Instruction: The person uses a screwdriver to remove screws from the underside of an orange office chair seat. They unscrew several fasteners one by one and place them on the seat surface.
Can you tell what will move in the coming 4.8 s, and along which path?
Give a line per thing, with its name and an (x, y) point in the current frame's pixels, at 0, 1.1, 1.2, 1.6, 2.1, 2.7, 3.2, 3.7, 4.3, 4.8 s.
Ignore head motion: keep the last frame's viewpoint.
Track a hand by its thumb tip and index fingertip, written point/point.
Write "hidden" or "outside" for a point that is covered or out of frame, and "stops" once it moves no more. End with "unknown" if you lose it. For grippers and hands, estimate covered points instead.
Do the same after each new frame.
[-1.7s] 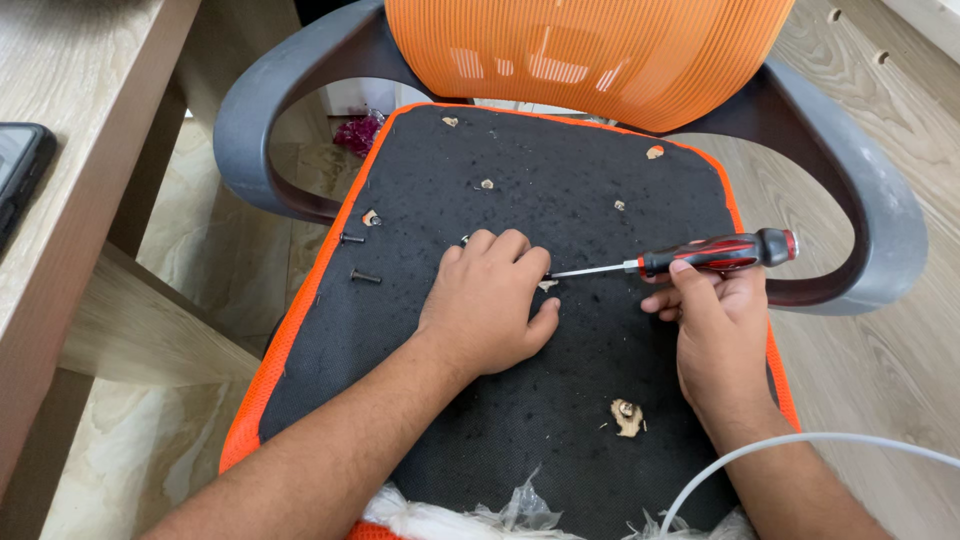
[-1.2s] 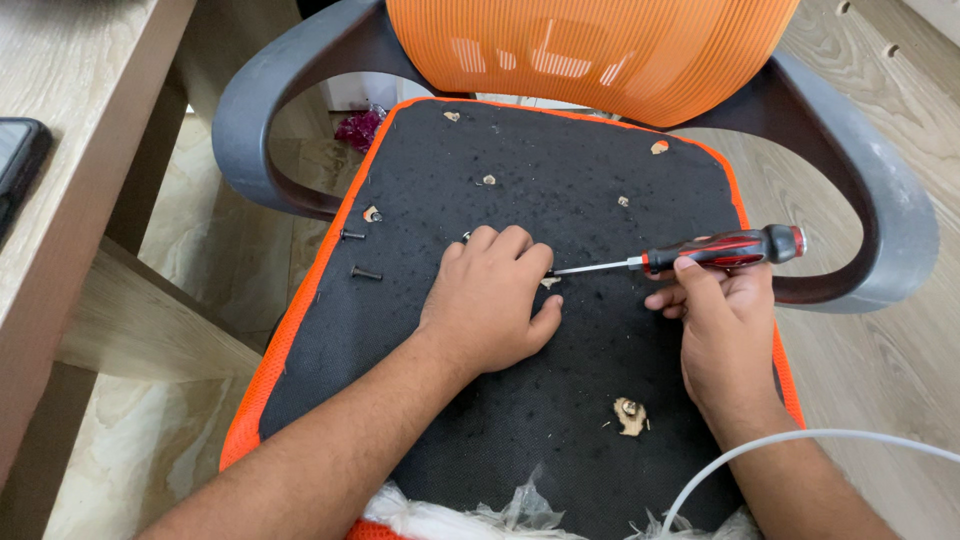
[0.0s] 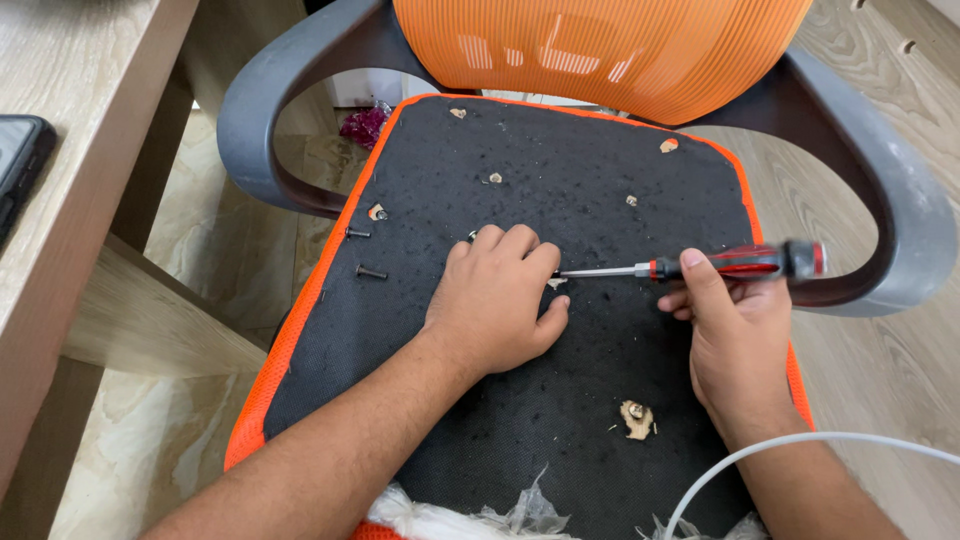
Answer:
right hand: (695, 255)/(708, 257) (697, 278)/(725, 238) (693, 263)/(721, 242) (688, 268)/(715, 245) (687, 271)/(716, 250) (698, 268)/(718, 248) (692, 274)/(722, 243) (693, 273)/(719, 247) stops

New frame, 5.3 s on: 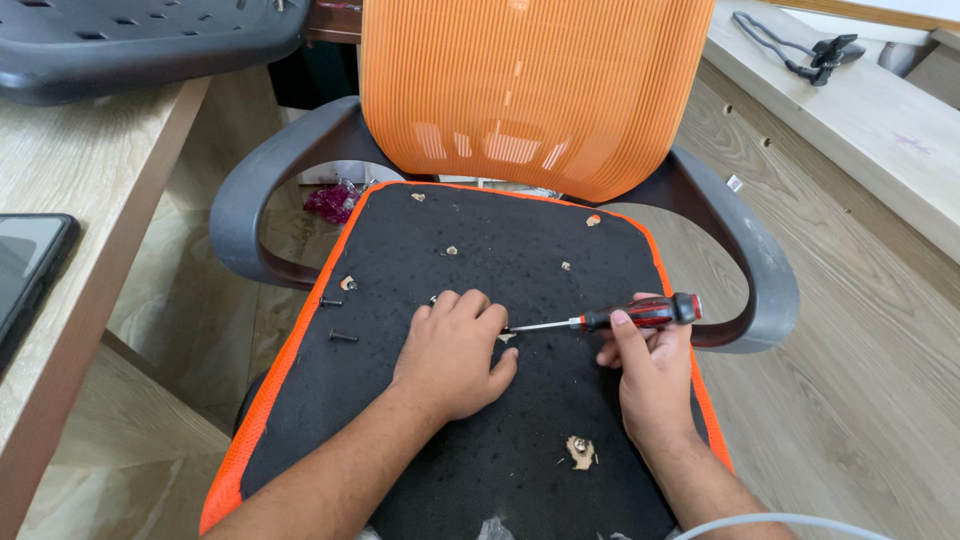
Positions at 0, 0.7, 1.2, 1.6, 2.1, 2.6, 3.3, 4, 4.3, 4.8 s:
right hand: (621, 315)/(637, 299) (617, 316)/(636, 300) (628, 316)/(643, 297) (626, 322)/(643, 301) (626, 326)/(642, 304) (622, 313)/(624, 324) (612, 319)/(630, 298) (619, 315)/(640, 319) (623, 322)/(648, 308) (613, 323)/(637, 309)

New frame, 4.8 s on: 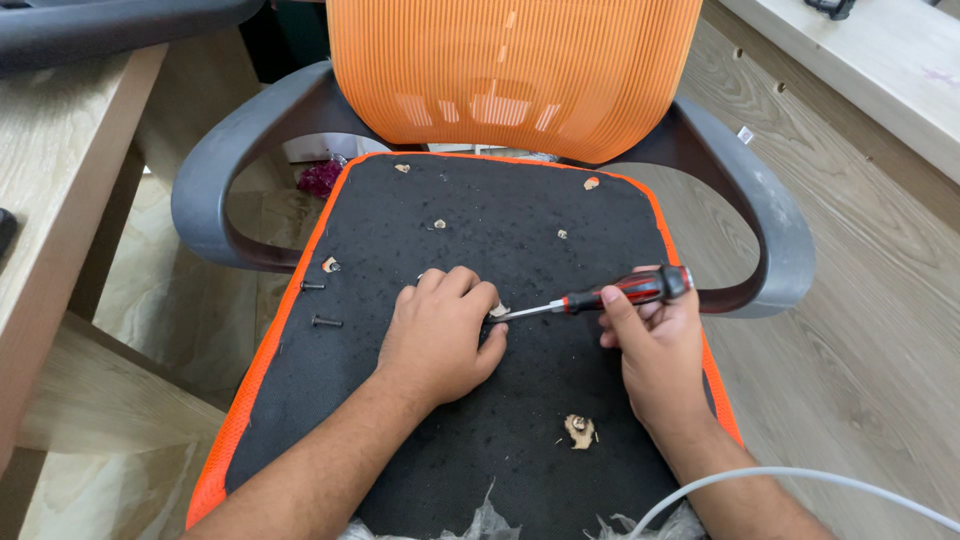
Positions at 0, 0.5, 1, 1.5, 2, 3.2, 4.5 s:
right hand: (612, 293)/(638, 276) (648, 283)/(668, 268) (618, 289)/(660, 268) (632, 289)/(670, 266) (633, 289)/(668, 264) (632, 303)/(664, 264) (632, 299)/(667, 265)

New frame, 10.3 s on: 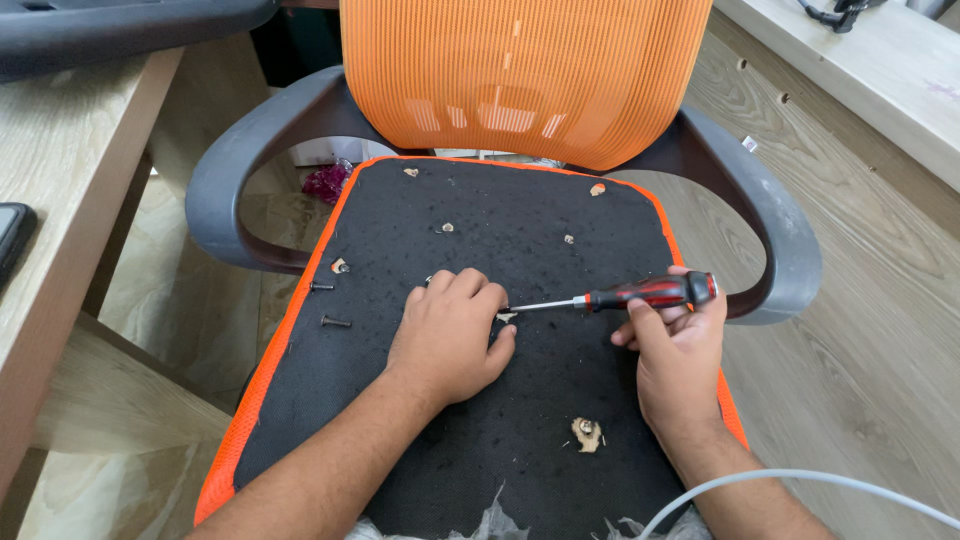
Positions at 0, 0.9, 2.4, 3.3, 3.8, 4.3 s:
right hand: (637, 304)/(676, 272) (643, 306)/(667, 275) (641, 293)/(644, 276) (657, 295)/(653, 290) (661, 314)/(666, 284) (654, 302)/(669, 276)

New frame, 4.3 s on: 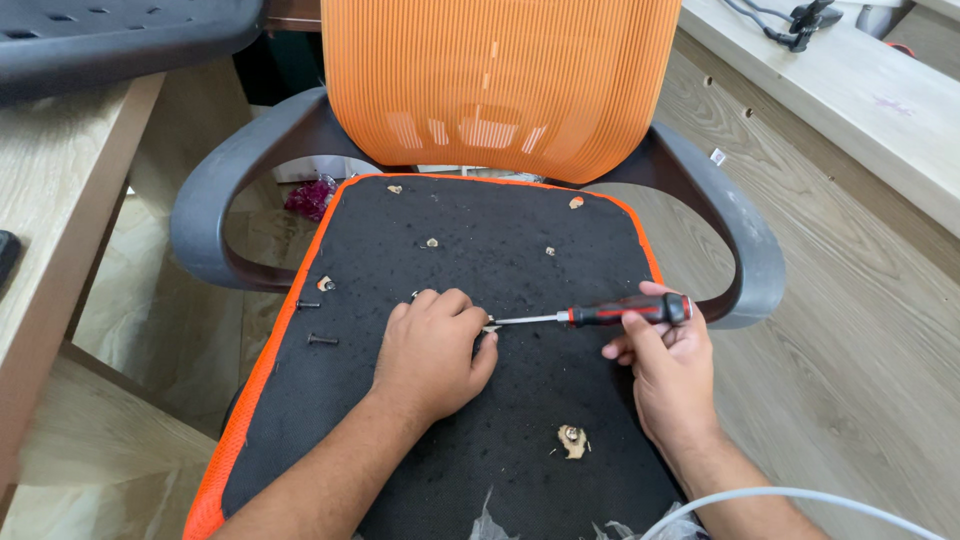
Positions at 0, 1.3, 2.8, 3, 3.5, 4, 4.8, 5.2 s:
right hand: (633, 313)/(646, 288) (665, 298)/(639, 302) (626, 326)/(648, 294) (620, 315)/(645, 293) (634, 314)/(651, 288) (632, 318)/(650, 291) (636, 309)/(648, 293) (639, 319)/(647, 296)

